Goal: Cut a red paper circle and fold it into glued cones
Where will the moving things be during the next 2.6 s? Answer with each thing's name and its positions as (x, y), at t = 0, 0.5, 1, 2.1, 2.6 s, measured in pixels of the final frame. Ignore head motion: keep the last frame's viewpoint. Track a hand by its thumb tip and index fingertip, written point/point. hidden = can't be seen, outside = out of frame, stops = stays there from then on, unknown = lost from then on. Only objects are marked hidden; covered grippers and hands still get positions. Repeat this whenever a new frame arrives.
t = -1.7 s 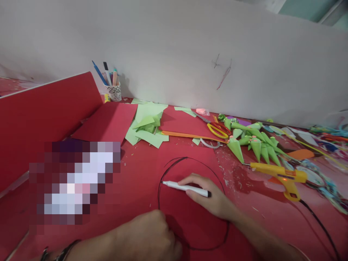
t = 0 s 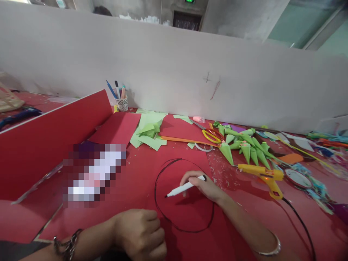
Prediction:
white marker pen: (185, 187) (193, 174) (189, 174) (159, 209) (147, 165)
black marker cap: hidden (141, 184) (149, 177) (137, 209) hidden
left hand: (166, 245)/(155, 245) (137, 171)/(150, 162) (144, 163)/(163, 161) (154, 195)/(140, 218) (125, 183)/(144, 170)
right hand: (187, 180)/(181, 187) (210, 163)/(192, 170) (199, 163)/(181, 173) (151, 215)/(160, 211) (194, 232)/(189, 198)

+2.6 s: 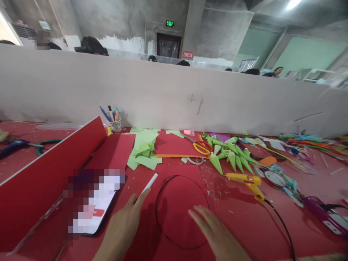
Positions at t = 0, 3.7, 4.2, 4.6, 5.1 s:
red paper sheet with drawn circle: (181, 210) hidden hidden hidden (147, 167)
scissors with red and yellow handles: (197, 145) (198, 183) (188, 191) (189, 195) (190, 193)
right hand: (197, 247)/(189, 215) (191, 186)/(186, 190) (183, 202)/(175, 195) (186, 207)/(177, 201) (186, 195)/(180, 199)

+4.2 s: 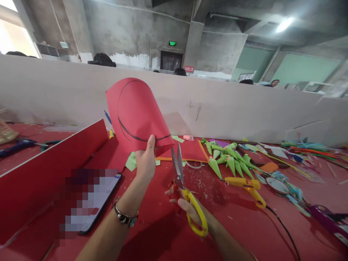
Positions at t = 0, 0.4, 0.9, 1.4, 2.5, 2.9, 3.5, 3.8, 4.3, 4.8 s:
red paper sheet with drawn circle: hidden hidden (144, 164) (145, 167) (145, 149) (133, 128) (142, 135) (146, 138) (146, 139) (149, 143)
scissors with red and yellow handles: (183, 190) (184, 192) (186, 190) (186, 189) (185, 191) (188, 190) (190, 184) (190, 184) (189, 183) (188, 181)
right hand: (178, 200)/(171, 194) (180, 204)/(172, 200) (182, 193)/(175, 198) (180, 192)/(174, 198) (183, 195)/(177, 204) (188, 195)/(181, 200) (191, 181)/(182, 192) (192, 180)/(184, 193) (192, 179)/(184, 195) (191, 180)/(180, 188)

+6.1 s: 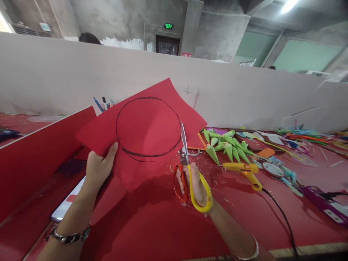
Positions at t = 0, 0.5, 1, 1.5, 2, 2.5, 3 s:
red paper sheet with drawn circle: (147, 129) (145, 129) (144, 132) (147, 134) (146, 133) (144, 133) (142, 136)
left hand: (116, 145)/(115, 146) (114, 145)/(114, 145) (113, 145)/(109, 141) (116, 145)/(114, 144) (115, 145)/(112, 141) (114, 144)/(110, 140) (111, 145)/(107, 140)
right hand: (192, 161)/(180, 177) (190, 161)/(181, 177) (187, 166)/(177, 173) (191, 163)/(178, 177) stops

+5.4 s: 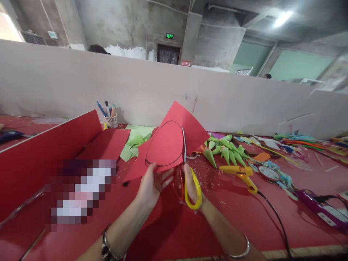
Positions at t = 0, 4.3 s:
red paper sheet with drawn circle: (166, 144) (153, 133)
left hand: (159, 165)/(161, 163) (123, 151)/(124, 163)

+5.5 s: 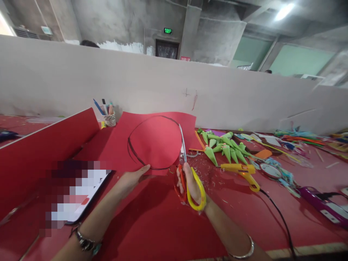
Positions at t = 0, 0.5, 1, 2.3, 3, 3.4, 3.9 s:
red paper sheet with drawn circle: (154, 142) (141, 130) (143, 132) (143, 132) (134, 130) (135, 131) (137, 131)
left hand: (150, 164)/(150, 160) (132, 153)/(132, 160) (127, 153)/(121, 172) (125, 152)/(118, 169) (114, 149)/(116, 150) (113, 149)/(116, 153) (114, 148)/(116, 148)
right hand: (186, 163)/(179, 178) (185, 163)/(178, 176) (185, 167)/(177, 172) (188, 164)/(180, 175) (183, 168)/(178, 177) (178, 175)/(176, 172) (182, 170)/(178, 175)

